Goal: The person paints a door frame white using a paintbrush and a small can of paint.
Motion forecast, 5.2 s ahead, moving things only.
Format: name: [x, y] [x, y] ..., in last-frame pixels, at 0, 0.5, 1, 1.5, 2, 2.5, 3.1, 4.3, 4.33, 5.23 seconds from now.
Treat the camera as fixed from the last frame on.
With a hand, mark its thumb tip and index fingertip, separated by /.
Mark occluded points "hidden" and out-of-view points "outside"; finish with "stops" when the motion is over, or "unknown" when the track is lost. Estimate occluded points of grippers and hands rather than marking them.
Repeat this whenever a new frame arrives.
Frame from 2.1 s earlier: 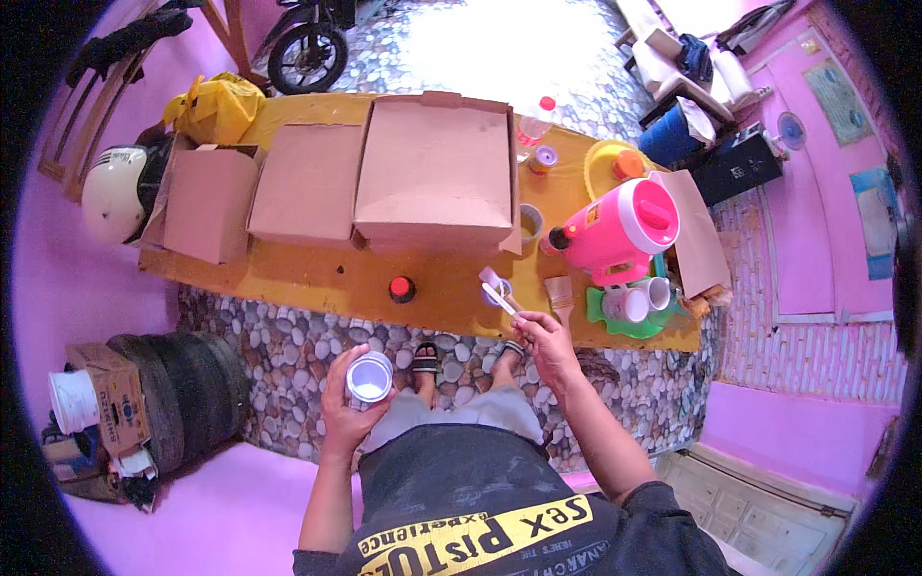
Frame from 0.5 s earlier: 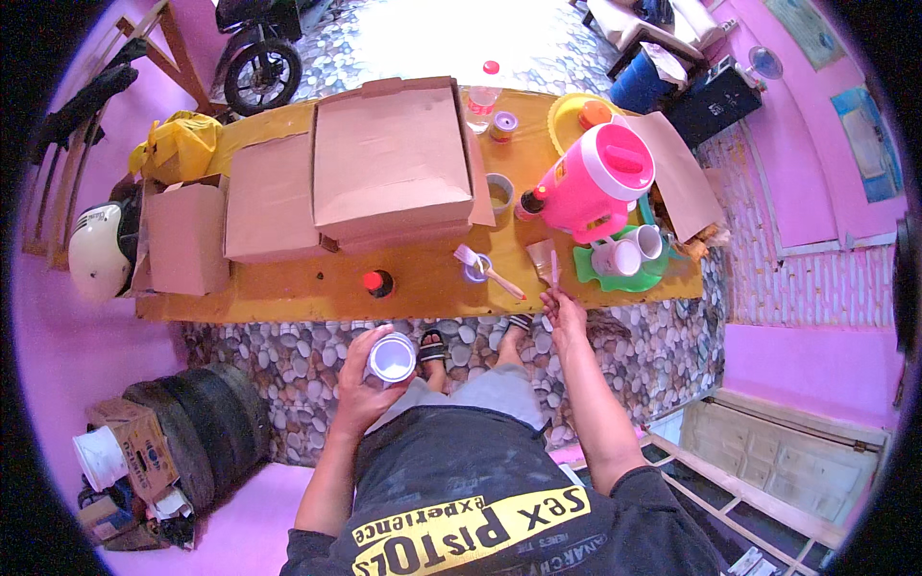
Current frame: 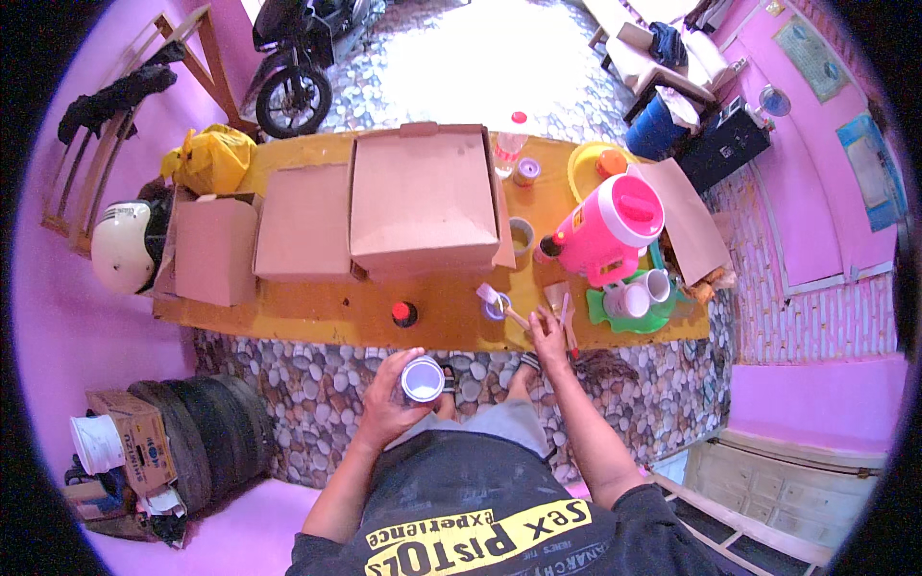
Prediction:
small open paint can: [421, 382] [429, 369] [479, 364] [605, 375] [681, 432] [695, 494] [721, 513] [705, 560] [705, 560] [720, 555]
wooden paintbrush with white-coated bristles: [506, 308] [508, 308] [588, 342] [690, 422] [678, 513] [641, 573] [666, 574] outside outside outside
left hand: [437, 401]/[418, 351] [444, 389]/[428, 339] [485, 386]/[488, 339] [595, 400]/[620, 364] [665, 448]/[693, 429] [682, 501]/[700, 494] [712, 513]/[724, 518] [702, 552]/[705, 567] [703, 552]/[706, 568] [719, 548]/[718, 562]
right hand: [531, 315]/[540, 306] [523, 319]/[519, 314] [600, 369]/[599, 356] [694, 448]/[685, 439] [671, 532]/[669, 526] outside outside outside outside outside

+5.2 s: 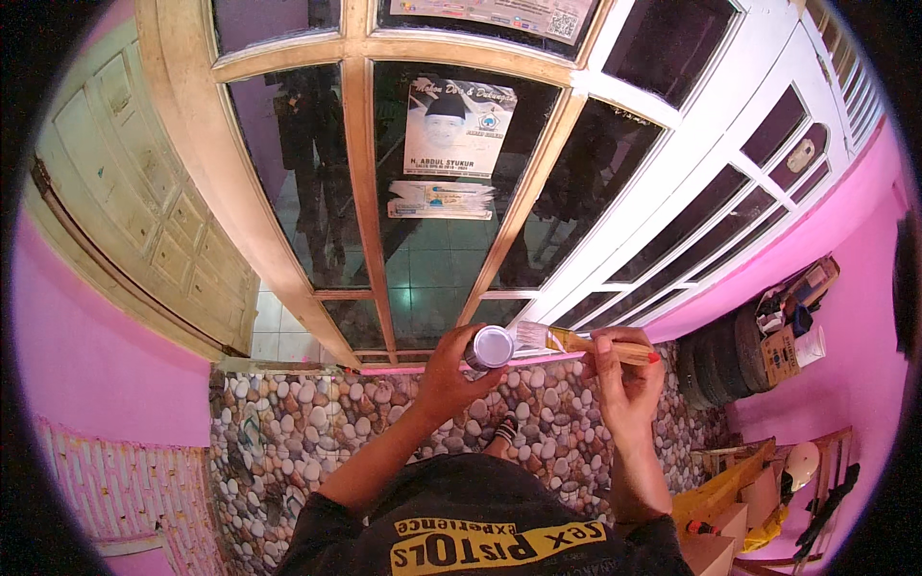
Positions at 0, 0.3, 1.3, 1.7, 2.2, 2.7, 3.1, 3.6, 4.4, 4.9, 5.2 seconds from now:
small open paint can: [490, 348] [490, 339] [494, 351] [492, 351] [502, 351] [502, 350] [505, 335] [515, 294] [502, 313] [480, 339] [474, 348]
wooden paintbrush with white-coated bristles: [579, 343] [578, 334] [527, 333] [542, 337] [539, 341] [553, 339] [570, 329] [589, 295] [612, 207] [623, 159] [607, 191]
left hand: [502, 372]/[485, 327] [504, 361]/[481, 316] [506, 374]/[489, 327] [505, 373]/[487, 327] [513, 374]/[495, 327] [514, 373]/[497, 326] [520, 357]/[497, 310] [533, 316]/[510, 267] [520, 336]/[495, 292] [499, 360]/[474, 318] [492, 370]/[468, 328]
right hand: [598, 342]/[598, 338] [590, 326]/[592, 328] [518, 333]/[526, 329] [538, 331]/[543, 329] [531, 338]/[536, 336] [557, 329]/[559, 333] [597, 309]/[587, 319] [620, 284]/[607, 290] [627, 206]/[619, 203] [631, 158]/[625, 159] [609, 198]/[609, 188]

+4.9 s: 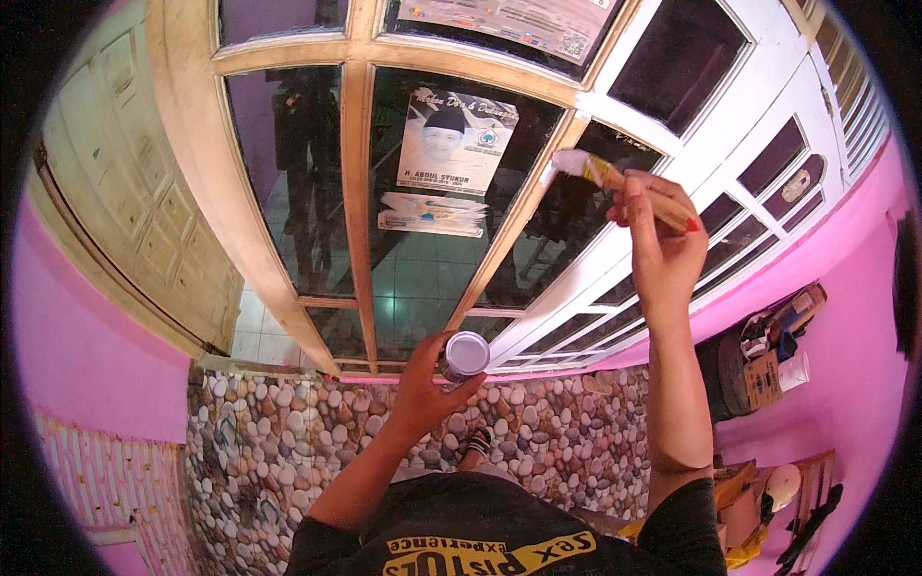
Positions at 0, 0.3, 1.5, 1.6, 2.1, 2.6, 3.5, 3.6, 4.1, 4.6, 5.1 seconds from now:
small open paint can: [464, 357] [458, 365] [449, 384] [450, 382] [452, 385] [443, 387] stops
wooden paintbrush with white-coated bristles: [622, 184] [604, 216] [619, 178] [640, 154] [657, 138] [582, 249] [602, 197] [604, 207] [630, 177] [615, 182] [548, 271]
left hand: [482, 379]/[459, 335] [475, 389]/[452, 345] [468, 407]/[443, 363] [469, 407]/[443, 362] [469, 409]/[445, 364] [461, 410]/[435, 367] stops
right hand: [630, 185]/[623, 184] [606, 224]/[606, 213] [622, 180]/[624, 173] [640, 158]/[638, 155] [658, 141]/[654, 139] [585, 249]/[585, 245] [599, 207]/[602, 197] [601, 217]/[600, 212] [626, 188]/[625, 185] [615, 188]/[616, 184] [548, 270]/[551, 263]

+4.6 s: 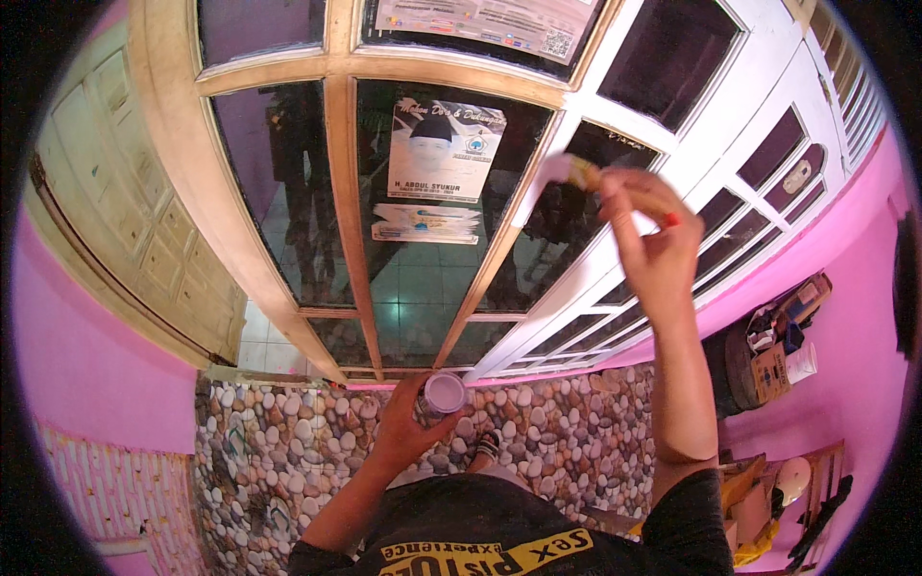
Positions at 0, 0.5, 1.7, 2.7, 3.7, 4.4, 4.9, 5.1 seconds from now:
wooden paintbrush with white-coated bristles: [606, 184] [543, 276] [542, 264] [518, 299] [516, 303] [508, 311] [504, 314] [521, 288]
right hand: [606, 190]/[608, 186] [542, 276]/[546, 268] [545, 265]/[547, 261] [519, 300]/[522, 294] [514, 307]/[518, 300] [505, 311]/[506, 308] [502, 317]/[504, 313] [518, 296]/[519, 291]

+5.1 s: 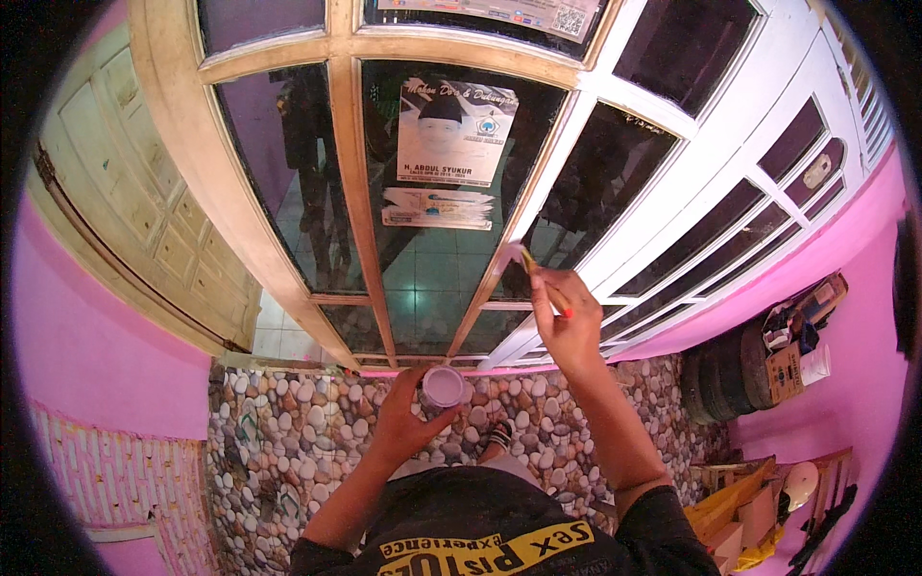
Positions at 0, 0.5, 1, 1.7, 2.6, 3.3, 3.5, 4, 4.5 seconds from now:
small open paint can: [441, 389] [441, 389] [447, 404] [504, 414] [484, 378] [505, 364] [516, 357] [514, 336] [508, 328]
wooden paintbrush with white-coated bristles: [537, 276] [544, 269] [586, 345] [640, 370] [612, 370] [587, 368] [578, 352] [558, 322] [567, 312]
left hand: [457, 412]/[436, 368] [459, 410]/[435, 367] [463, 426]/[440, 380] [524, 430]/[495, 396] [496, 403]/[476, 355] [509, 392]/[504, 340] [520, 384]/[520, 333] [514, 362]/[521, 309] [512, 354]/[519, 303]
right hand: [535, 285]/[535, 280] [545, 276]/[545, 269] [605, 351]/[596, 347] [648, 372]/[643, 365] [633, 375]/[625, 366] [596, 362]/[595, 365] [571, 349]/[576, 349] [550, 318]/[556, 322] [570, 307]/[570, 314]

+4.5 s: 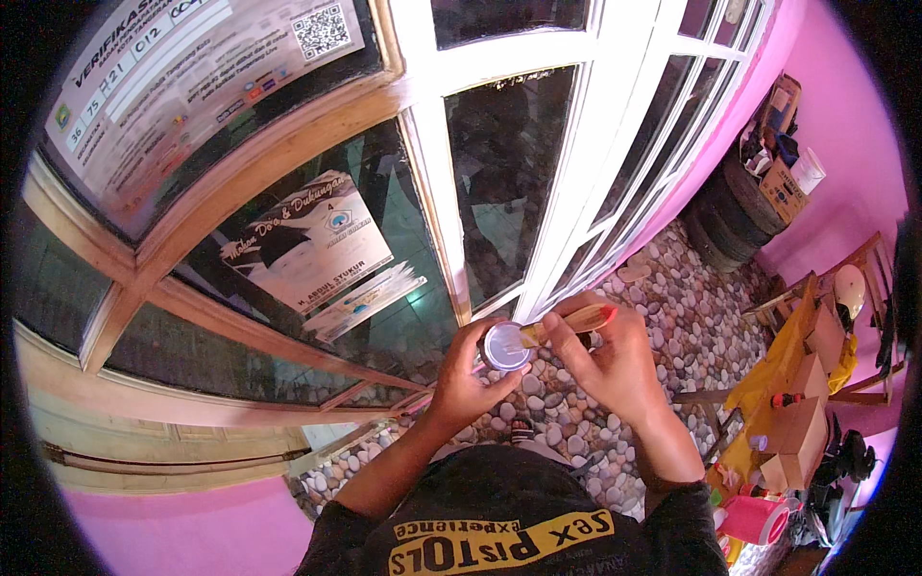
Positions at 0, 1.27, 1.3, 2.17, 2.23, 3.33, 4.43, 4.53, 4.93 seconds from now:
small open paint can: [504, 348] [519, 352] [519, 351] [497, 344] [493, 346] [478, 367] [476, 383] stops
wooden paintbrush with white-coated bristles: [552, 330] [592, 373] [592, 372] [607, 200] [604, 186] [622, 132] [636, 138] [609, 150] [648, 134]
left hand: [523, 368]/[501, 319] [539, 376]/[510, 324] [539, 375]/[510, 323] [522, 367]/[487, 315] [517, 370]/[481, 318] [503, 388]/[467, 343] [501, 404]/[464, 361] stops
right hand: [552, 326]/[555, 327] [599, 381]/[602, 366] [599, 382]/[602, 367] [637, 229]/[632, 207] [638, 209]/[629, 183] [640, 155]/[638, 135] [644, 167]/[649, 149] [620, 178]/[630, 155] [660, 154]/[663, 139]

